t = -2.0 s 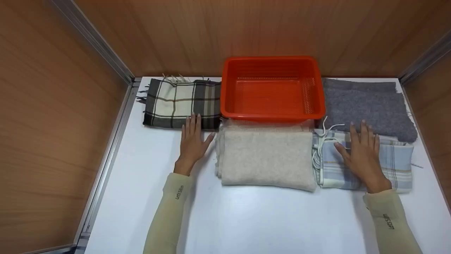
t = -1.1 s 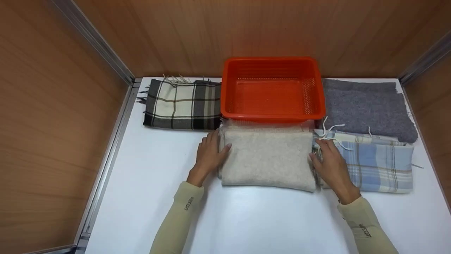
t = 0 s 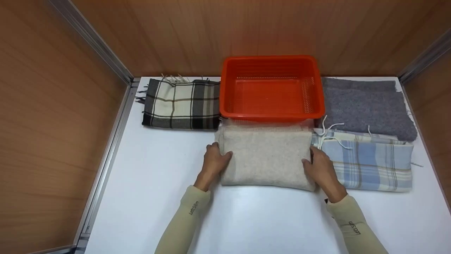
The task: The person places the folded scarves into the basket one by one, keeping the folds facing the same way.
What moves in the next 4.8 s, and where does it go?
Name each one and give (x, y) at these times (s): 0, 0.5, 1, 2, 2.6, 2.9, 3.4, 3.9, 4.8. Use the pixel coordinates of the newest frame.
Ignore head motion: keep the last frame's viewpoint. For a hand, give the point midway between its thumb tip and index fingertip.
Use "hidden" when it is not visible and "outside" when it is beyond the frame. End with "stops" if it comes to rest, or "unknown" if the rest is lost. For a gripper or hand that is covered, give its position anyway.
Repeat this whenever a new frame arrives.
cream folded scarf: (266, 156) (267, 156) (266, 156) (266, 157) (266, 157) (267, 156) (271, 152) (275, 150) (281, 128)
left hand: (222, 148) (226, 149) (227, 150) (227, 150) (228, 150) (227, 148) (227, 144) (228, 140) (230, 122)
right hand: (304, 154) (303, 152) (300, 152) (300, 152) (302, 152) (303, 150) (311, 144) (318, 139) (328, 118)

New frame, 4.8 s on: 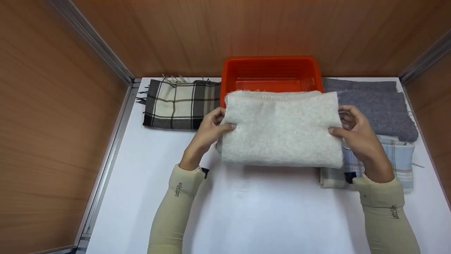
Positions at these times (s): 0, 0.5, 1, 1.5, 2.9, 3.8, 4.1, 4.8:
cream folded scarf: (281, 129) (283, 116) (282, 106) (280, 96) (278, 85) (273, 92) stops
left hand: (231, 122) (232, 110) (233, 100) (232, 92) (235, 78) (233, 86) (232, 88) (237, 95)
right hand: (328, 119) (328, 106) (326, 96) (322, 88) (319, 76) (310, 83) (310, 85) (337, 92)

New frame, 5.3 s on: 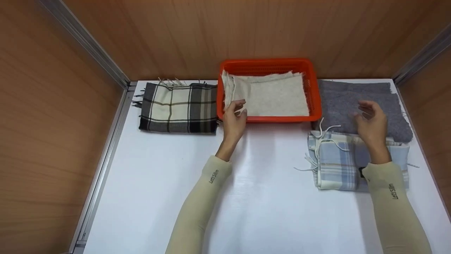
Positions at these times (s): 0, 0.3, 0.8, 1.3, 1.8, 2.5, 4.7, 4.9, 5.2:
light blue plaid scarf: (358, 162) (358, 162) (358, 162) (358, 162) (358, 162) (355, 162) (340, 172) (337, 172) (334, 171)
left hand: (243, 106) (254, 116) (274, 134) (287, 146) (298, 154) (305, 160) (304, 168) (303, 169) (299, 168)
right hand: (354, 107) (363, 115) (376, 127) (389, 138) (401, 147) (403, 159) (377, 166) unknown

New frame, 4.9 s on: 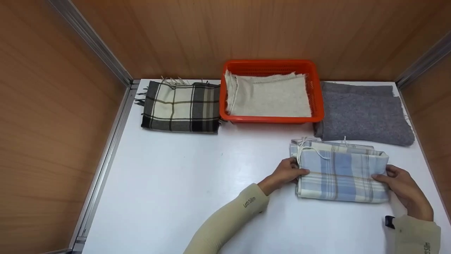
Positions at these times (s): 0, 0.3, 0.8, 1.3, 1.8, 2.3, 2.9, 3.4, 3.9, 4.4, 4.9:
light blue plaid scarf: (341, 171) (339, 171) (335, 169) (334, 165) (333, 158) (327, 148) (309, 130) (294, 117) (284, 107) (280, 99) (278, 94)
left hand: (304, 170) (301, 169) (296, 167) (293, 162) (289, 156) (282, 147) (264, 131) (250, 118) (243, 108) (240, 99) (239, 93)

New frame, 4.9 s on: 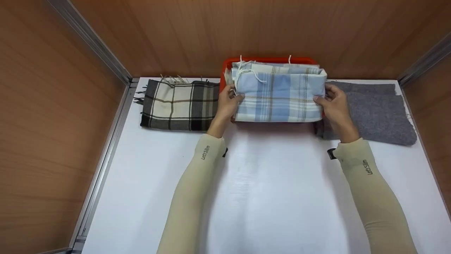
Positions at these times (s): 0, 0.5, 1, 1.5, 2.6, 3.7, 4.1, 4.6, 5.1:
left hand: (239, 92) (238, 87) (236, 87) (235, 90) (255, 109) (289, 133) (294, 134) (297, 134) (300, 135)
right hand: (313, 91) (312, 88) (307, 87) (305, 89) (338, 98) (373, 116) (385, 119) (397, 122) (403, 124)

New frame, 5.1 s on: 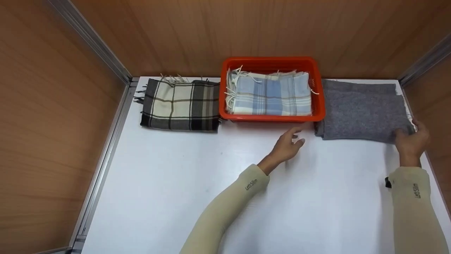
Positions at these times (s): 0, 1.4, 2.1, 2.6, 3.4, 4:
gray folded scarf: (365, 111) (364, 112) (365, 116) (366, 121) (362, 131) (357, 139)
left hand: (300, 134) (299, 137) (298, 139) (298, 140) (302, 144) (306, 149)
right hand: (404, 124) (400, 132) (399, 138) (401, 143) (398, 150) (395, 155)

